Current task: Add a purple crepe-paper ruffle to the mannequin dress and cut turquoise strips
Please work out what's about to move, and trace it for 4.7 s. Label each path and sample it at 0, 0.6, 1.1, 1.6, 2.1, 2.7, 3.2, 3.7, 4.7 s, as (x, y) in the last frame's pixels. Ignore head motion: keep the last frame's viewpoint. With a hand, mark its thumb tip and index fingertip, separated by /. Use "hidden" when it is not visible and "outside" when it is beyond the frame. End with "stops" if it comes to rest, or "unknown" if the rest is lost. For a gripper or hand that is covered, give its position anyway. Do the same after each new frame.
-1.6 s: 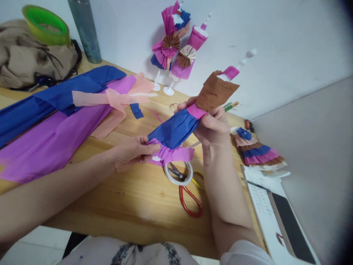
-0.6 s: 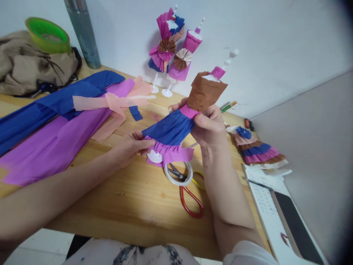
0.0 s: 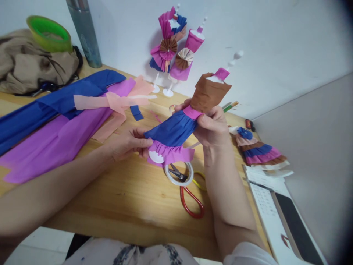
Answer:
mannequin in brown and blue paper dress with purple ruffle: (191, 114) (190, 116) (189, 110) (179, 100) (180, 95) (176, 90) stops
short purple crepe-paper strip: (180, 155) (180, 155) (180, 155) (180, 155) (180, 155) (180, 155) (177, 156) (163, 156) (174, 170)
white tape backing strip: (195, 145) (195, 145) (195, 145) (195, 145) (195, 145) (195, 145) (199, 144) (220, 136) hidden
left hand: (154, 142)/(150, 146) (155, 137)/(149, 144) (152, 130)/(146, 135) (143, 119)/(141, 128) (144, 119)/(143, 130) (152, 135)/(150, 141) (155, 151)/(152, 156) (140, 137)/(144, 137) (166, 175)/(172, 178)
right hand: (199, 117)/(187, 106) (198, 119)/(187, 107) (199, 112)/(189, 103) (187, 100)/(180, 85) (181, 99)/(178, 88) (200, 132)/(195, 128) (192, 145)/(195, 154) (219, 133)/(218, 140) unknown

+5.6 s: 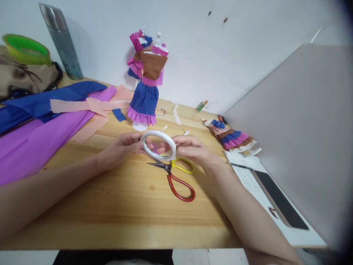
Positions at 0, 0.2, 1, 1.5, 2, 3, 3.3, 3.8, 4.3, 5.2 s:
short purple crepe-paper strip: (156, 147) (156, 147) (156, 147) (156, 147) (156, 147) (174, 134) (189, 126) (168, 142) (173, 164) (139, 192)
white tape roll: (158, 146) (159, 147) (164, 159) (159, 170) (135, 184) (139, 164) (143, 160) (140, 155) (135, 144) (132, 144)
left hand: (147, 142)/(152, 145) (145, 142)/(150, 136) (149, 153)/(150, 156) (144, 165)/(144, 167) (102, 185)/(102, 203) (132, 174)/(125, 180) (142, 168)/(136, 175) (138, 162)/(137, 169) (128, 148)/(127, 157) (135, 167)/(134, 157)
right hand: (176, 150)/(163, 149) (169, 157)/(161, 157) (171, 167)/(165, 170) (169, 186)/(165, 188) (163, 181)/(135, 180) (189, 126)/(190, 128) (199, 119)/(199, 121) (173, 131)/(176, 134) (160, 137)/(169, 141) (131, 160)/(141, 172)

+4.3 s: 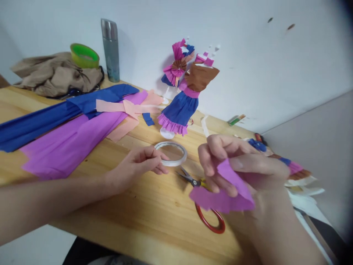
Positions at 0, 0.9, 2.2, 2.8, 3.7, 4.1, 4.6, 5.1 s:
short purple crepe-paper strip: (226, 193) (169, 207) (174, 205) (175, 201) (182, 193) (183, 194) (176, 192) (181, 190)
white tape roll: (170, 154) (166, 153) (164, 150) (161, 152) (165, 152) (165, 153) (162, 152) (162, 152)
left hand: (165, 159)/(160, 166) (170, 180)/(166, 167) (169, 160)/(159, 171) (164, 162)/(157, 171) (167, 163)/(165, 173) (169, 172)/(172, 175) (163, 164)/(159, 175) (164, 163)/(161, 172)
right hand: (220, 161)/(221, 164) (164, 170)/(174, 186) (171, 171)/(174, 177) (160, 173)/(169, 183) (167, 169)/(170, 172) (167, 168)/(168, 167) (167, 168)/(165, 165) (172, 161)/(168, 157)

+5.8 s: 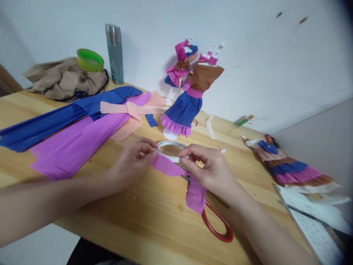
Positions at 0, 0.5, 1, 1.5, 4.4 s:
short purple crepe-paper strip: (179, 173) (165, 173) (180, 178) (173, 183) (173, 177)
white tape roll: (172, 151) (172, 151) (175, 150) (170, 153) (161, 148)
left hand: (157, 152)/(155, 163) (156, 154)/(152, 166) (160, 153)/(163, 138) (164, 165)/(159, 167) (160, 155)/(154, 163)
right hand: (180, 159)/(179, 162) (178, 165)/(171, 169) (184, 162)/(178, 163) (192, 158)/(185, 157) (171, 157)/(178, 172)

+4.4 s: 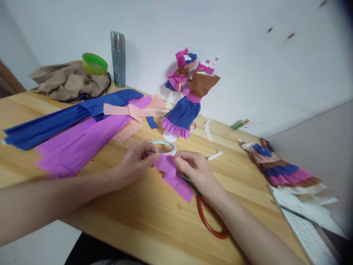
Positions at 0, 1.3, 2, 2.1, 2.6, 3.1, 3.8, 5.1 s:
short purple crepe-paper strip: (173, 175) (174, 176) (174, 172) (176, 176) (173, 178) (171, 180) (164, 171) (177, 181)
right hand: (171, 156)/(178, 171) (169, 163)/(176, 169) (166, 169)/(170, 177) (166, 173)/(166, 182) (165, 177)/(164, 184) (164, 177)/(154, 179) (167, 173)/(158, 160) (170, 172)/(162, 166)

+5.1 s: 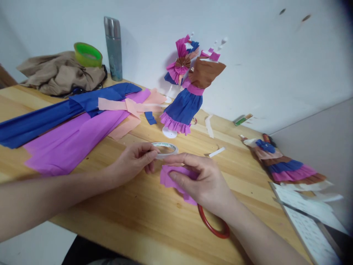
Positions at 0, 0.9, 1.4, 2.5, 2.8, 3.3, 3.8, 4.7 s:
short purple crepe-paper strip: (176, 180) (177, 174) (181, 178) (186, 197) (181, 197) (181, 191) (180, 189) (180, 192)
left hand: (161, 152)/(156, 165) (160, 151)/(156, 163) (159, 153)/(157, 163) (160, 152)/(155, 159) (159, 151)/(157, 160) (159, 155)/(158, 160) (159, 158)/(162, 165) (163, 163)/(158, 169)
right hand: (169, 171)/(160, 165) (172, 169)/(161, 167) (172, 170)/(164, 163) (180, 177)/(184, 185) (174, 173)/(176, 183) (170, 164)/(168, 169) (170, 161)/(171, 167) (166, 164)/(171, 162)

